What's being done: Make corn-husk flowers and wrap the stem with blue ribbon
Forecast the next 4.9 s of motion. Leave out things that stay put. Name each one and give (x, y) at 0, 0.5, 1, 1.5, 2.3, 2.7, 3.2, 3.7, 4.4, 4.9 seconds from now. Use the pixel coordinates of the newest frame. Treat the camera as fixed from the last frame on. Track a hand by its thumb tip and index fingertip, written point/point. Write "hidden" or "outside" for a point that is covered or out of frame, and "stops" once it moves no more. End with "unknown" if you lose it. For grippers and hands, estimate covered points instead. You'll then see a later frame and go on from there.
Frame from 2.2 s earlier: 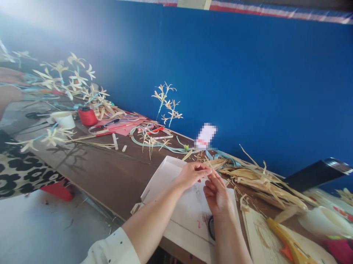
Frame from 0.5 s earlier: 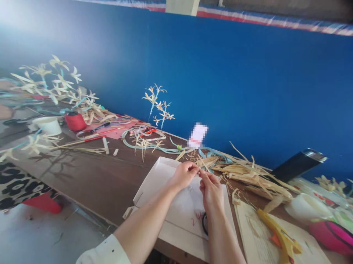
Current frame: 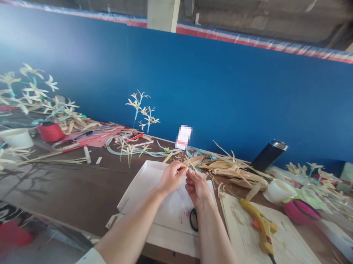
thin corn-husk strip: (190, 167) (189, 164) (190, 167) (186, 167) (203, 165) (190, 169) (185, 166) (185, 165) (186, 164) (187, 162)
left hand: (187, 168)/(188, 172) (183, 163)/(186, 165) (184, 163)/(183, 167) (182, 165)/(181, 169) (171, 158)/(174, 159) (182, 166)/(182, 165) (184, 167)/(183, 167) (187, 171)/(186, 172) stops
right hand: (189, 170)/(190, 172) (186, 170)/(187, 173) (185, 171)/(188, 175) (189, 169)/(184, 174) (205, 169)/(210, 164) (204, 168)/(209, 174) (196, 167)/(195, 166) unknown

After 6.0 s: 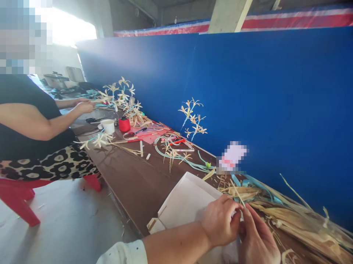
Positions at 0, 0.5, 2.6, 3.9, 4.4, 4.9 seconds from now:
corn-husk flower: (171, 155) (171, 155) (168, 146) (235, 200) (234, 197) (238, 200)
left hand: (240, 216)/(244, 210) (241, 218)/(245, 210) (167, 151)/(167, 151) (229, 211)/(229, 210) (233, 213)/(230, 208) (226, 211)/(231, 213)

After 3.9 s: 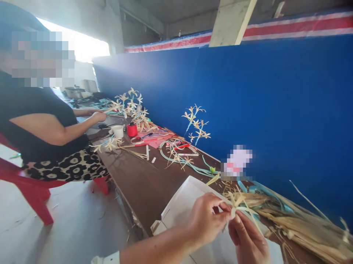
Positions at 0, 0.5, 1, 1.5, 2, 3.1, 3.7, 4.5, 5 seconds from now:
corn-husk flower: (237, 203) (236, 200) (240, 203) (248, 206) (251, 209) (263, 209) (264, 208) (261, 206) (259, 206)
thin corn-husk strip: hidden hidden (242, 205) (239, 197) (242, 199) (246, 201) (246, 200) (251, 200) (248, 198)
left hand: (231, 213)/(231, 212) (235, 215)/(232, 211) (227, 213)/(233, 215) (193, 189)/(196, 186) (159, 174)/(158, 177) (159, 168)/(160, 172) (177, 170)/(176, 173) (233, 180)/(231, 181) (228, 167)/(227, 167)

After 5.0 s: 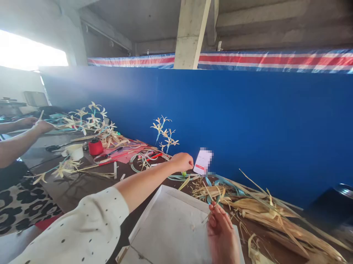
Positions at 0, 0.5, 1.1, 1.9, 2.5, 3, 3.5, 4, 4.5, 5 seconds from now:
corn-husk flower: (215, 197) (239, 207) (234, 205) (217, 203) (226, 201) (224, 200) (224, 202) (224, 203) (222, 201) (221, 199)
thin stem wire: (194, 165) (195, 230) (189, 246) (195, 227) (181, 235) (193, 221) (205, 214) stops
left hand: (192, 168)/(192, 169) (210, 216)/(208, 217) (206, 234)/(205, 235) (211, 226)/(210, 222) (205, 213)/(207, 213) (207, 218)/(205, 221) stops
right hand: (216, 208)/(215, 204) (231, 211)/(229, 208) (229, 209)/(228, 207) (214, 209)/(213, 210) (220, 210)/(221, 203) (216, 209)/(219, 200) stops

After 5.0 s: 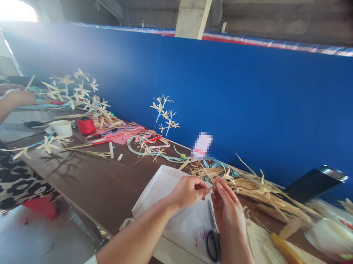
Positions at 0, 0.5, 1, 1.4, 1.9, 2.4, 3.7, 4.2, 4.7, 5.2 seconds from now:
corn-husk flower: (224, 176) (223, 176) (223, 176) (221, 175) (220, 175) (219, 175) (220, 178) (217, 176) (214, 174) (209, 172)
thin stem wire: (209, 188) (209, 188) (208, 188) (208, 188) (207, 187) (206, 187) (204, 189) (199, 195) (191, 224) (191, 219)
left hand: (209, 191)/(206, 195) (209, 190)/(208, 195) (209, 190)/(207, 195) (208, 190)/(206, 196) (207, 189)/(206, 195) (206, 189)/(205, 195) (210, 187)/(209, 186) (211, 189)/(208, 189) (215, 187)/(210, 190) (211, 182)/(206, 186)
right hand: (217, 185)/(219, 179) (216, 185)/(218, 178) (216, 185)/(218, 179) (215, 185)/(217, 179) (214, 185)/(216, 179) (212, 184)/(214, 179) (214, 183)/(214, 180) (212, 184)/(212, 180) (213, 183)/(213, 178) (211, 184)/(209, 180)

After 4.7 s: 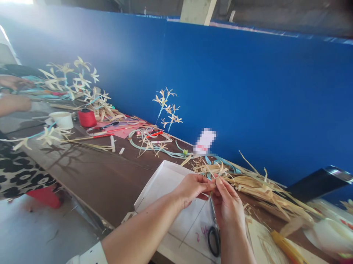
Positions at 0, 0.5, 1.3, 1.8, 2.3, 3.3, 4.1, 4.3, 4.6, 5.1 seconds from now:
corn-husk flower: (218, 172) (214, 169) (236, 169) (215, 169) (198, 158) (200, 161) (199, 160) (201, 159) (207, 168) (209, 178)
thin stem wire: (194, 220) (194, 215) (219, 198) (205, 211) (201, 207) (196, 215) (196, 213) (194, 211) (197, 212) (194, 215)
left hand: (220, 184)/(214, 187) (216, 179)/(210, 183) (214, 176)/(210, 177) (213, 173)/(213, 176) (200, 161)/(200, 165) (200, 164)/(200, 167) (201, 165)/(201, 168) (202, 163)/(200, 168) (206, 175)/(201, 180) (204, 186)/(202, 187)
right hand: (217, 180)/(217, 175) (215, 181)/(213, 178) (230, 185)/(226, 185) (213, 184)/(211, 183) (207, 183)/(202, 180) (196, 193)/(195, 196) (196, 194)/(192, 193) (198, 195)/(193, 190) (214, 193)/(201, 185) (205, 193)/(197, 194)

